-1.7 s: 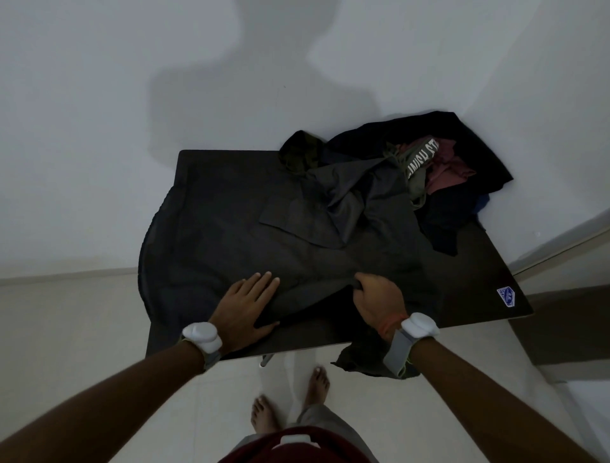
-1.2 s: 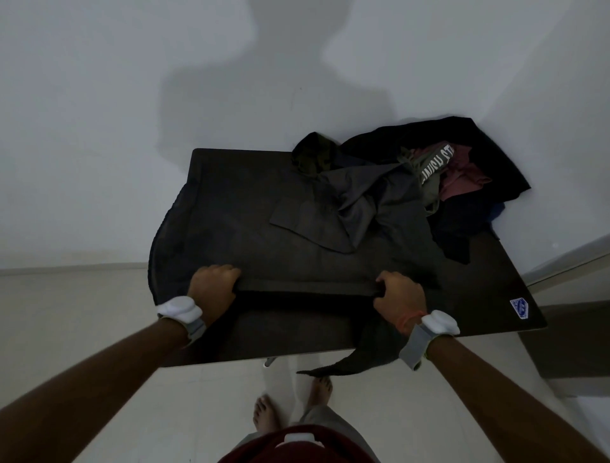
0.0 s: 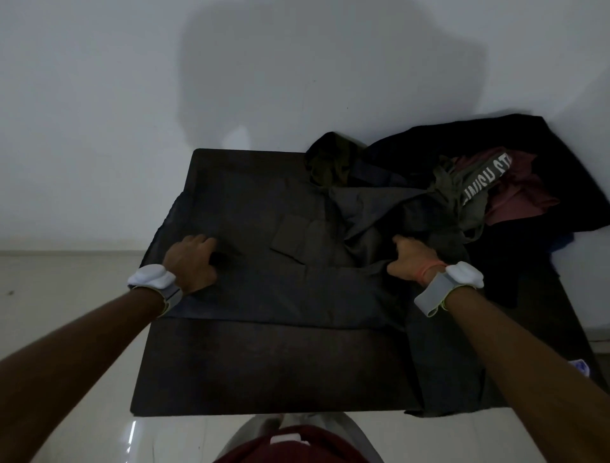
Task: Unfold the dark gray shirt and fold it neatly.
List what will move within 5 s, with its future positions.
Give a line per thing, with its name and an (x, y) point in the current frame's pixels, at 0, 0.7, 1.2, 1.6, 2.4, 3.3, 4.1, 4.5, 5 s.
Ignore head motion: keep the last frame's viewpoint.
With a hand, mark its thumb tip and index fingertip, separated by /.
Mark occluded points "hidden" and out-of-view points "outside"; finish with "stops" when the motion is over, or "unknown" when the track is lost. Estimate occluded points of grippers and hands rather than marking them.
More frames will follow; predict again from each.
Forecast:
left hand: (211, 269)/(209, 252) (285, 284)/(292, 270) (290, 284)/(303, 267) (310, 301)/(338, 283) (341, 313)/(361, 288) (360, 331)/(358, 323) (378, 287)/(397, 330) (362, 286)/(369, 294) (300, 262)/(274, 269)
right hand: (390, 270)/(394, 247) (362, 163)/(352, 169) (362, 227)/(360, 232) (415, 273)/(414, 275) (451, 315)/(460, 317) (454, 339)/(461, 349) (443, 260)/(426, 254) (445, 259)/(431, 248) (424, 294)/(401, 295)

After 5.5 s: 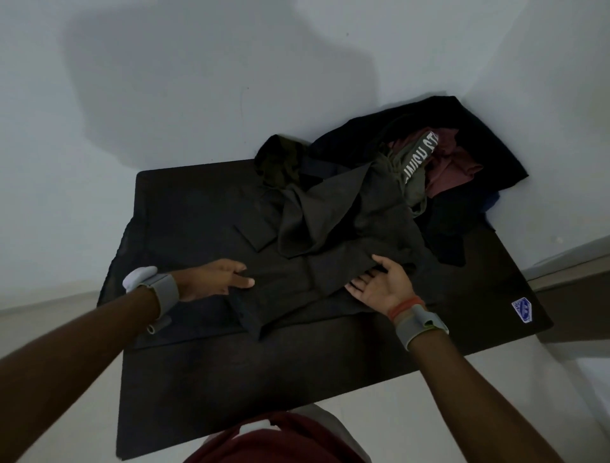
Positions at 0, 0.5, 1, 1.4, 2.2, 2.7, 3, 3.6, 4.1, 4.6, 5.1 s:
dark gray shirt: (276, 253) (270, 256) (268, 257) (264, 258) (269, 260) (276, 261) (274, 263) (279, 257) (288, 252) (285, 254) (285, 257)
left hand: (253, 286)/(252, 285) (204, 283)/(180, 282) (206, 289)/(189, 284) (204, 294)/(184, 289) (218, 289)/(211, 274) (309, 255)/(292, 250) (311, 261)/(290, 266) (313, 254)/(306, 230) (328, 277)/(334, 250) (309, 277)/(302, 251) (251, 273)/(244, 251)
right hand: (368, 257)/(355, 258) (348, 262)/(332, 268) (352, 261)/(336, 263) (357, 261)/(347, 260) (371, 271)/(357, 259) (365, 273)/(358, 261) (376, 262)/(362, 260) (391, 262)/(386, 262) (385, 249)/(388, 266) (340, 277)/(351, 254) (269, 273)/(269, 265)

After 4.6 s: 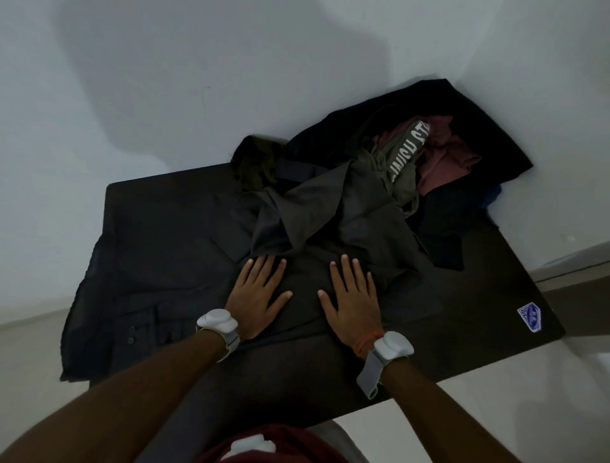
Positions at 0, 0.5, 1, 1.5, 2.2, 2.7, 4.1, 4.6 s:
dark gray shirt: (262, 267) (261, 271) (231, 276) (199, 276) (193, 282) (195, 281) (224, 283) (238, 277)
left hand: (288, 292)/(281, 262) (225, 290)/(218, 265) (93, 284)/(95, 283) (80, 305)/(92, 301) (73, 277)/(96, 280) (80, 247)/(98, 258) (125, 293)/(135, 267) (153, 277)/(158, 256)
right hand: (322, 290)/(336, 263) (242, 290)/(244, 281) (135, 303)/(149, 279) (110, 309)/(129, 283) (95, 299)/(109, 289) (106, 301)/(102, 292) (146, 301)/(164, 276) (240, 254)/(257, 218)

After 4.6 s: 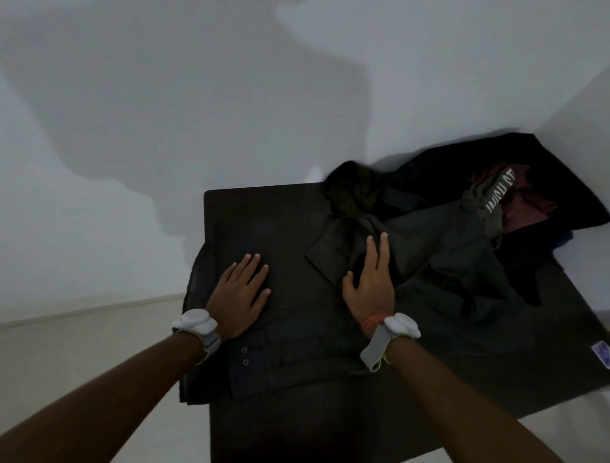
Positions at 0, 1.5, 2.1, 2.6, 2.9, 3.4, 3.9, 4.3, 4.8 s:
dark gray shirt: (353, 296) (360, 297) (353, 310) (352, 318) (350, 316) (356, 315) stops
left hand: (266, 289)/(263, 267) (391, 241)/(388, 250) (353, 250)/(339, 236) (315, 264)/(304, 243) (274, 276)/(272, 252) (255, 304)/(254, 272) (235, 325)/(252, 278) (208, 347)/(229, 285) (268, 308)/(261, 273)
right hand: (352, 273)/(374, 240) (424, 236)/(424, 251) (457, 270)/(443, 273) (473, 299)/(465, 324) (459, 278)/(472, 286) (453, 259)/(452, 258) (427, 271)/(426, 270) (438, 262)/(445, 264) (441, 273)/(447, 270)

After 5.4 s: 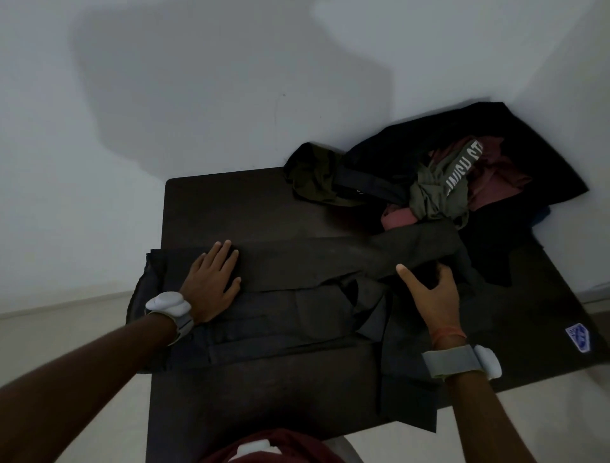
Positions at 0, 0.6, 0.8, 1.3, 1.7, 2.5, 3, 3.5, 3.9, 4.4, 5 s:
left hand: (240, 278)/(234, 255) (297, 295)/(302, 270) (341, 309)/(343, 292) (390, 346)/(371, 299) (284, 298)/(292, 300) (199, 282)/(204, 260) (188, 236)/(203, 233) (192, 235)/(212, 236) (181, 243)/(196, 240) (173, 244)/(187, 247) (171, 283)/(177, 271)
right hand: (401, 268)/(426, 259) (400, 321)/(415, 310) (402, 325)/(409, 323) (369, 264)/(363, 269) (387, 277)/(399, 247) (387, 268)/(394, 245) (401, 278)/(406, 275) (368, 269)/(378, 261) (374, 289)/(369, 281) (367, 260)/(360, 264) (364, 268)/(368, 270)

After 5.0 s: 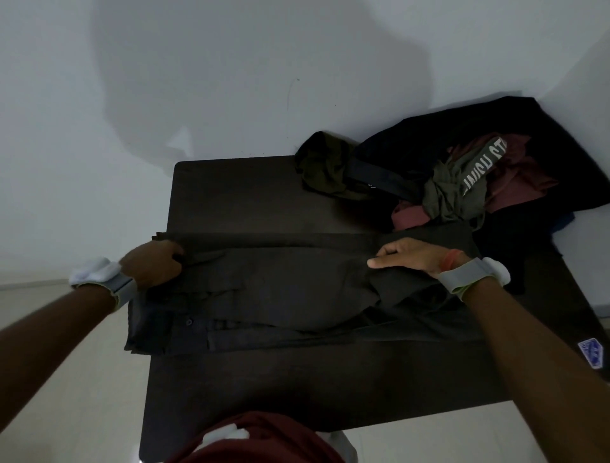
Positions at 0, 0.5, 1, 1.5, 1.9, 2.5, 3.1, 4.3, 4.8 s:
left hand: (174, 267)/(180, 255) (212, 267)/(212, 255) (361, 324)/(339, 303) (349, 318)/(339, 313) (349, 309)/(335, 271) (313, 281)/(304, 257) (300, 260)/(292, 240) (362, 313)/(352, 316) (368, 316)/(357, 320)
right hand: (369, 265)/(373, 268) (376, 256)/(374, 253) (403, 264)/(399, 265) (408, 246)/(406, 236) (358, 289)/(364, 257) (404, 268)/(406, 254) (416, 244)/(414, 237) (425, 265)/(423, 252) (441, 264)/(416, 274)

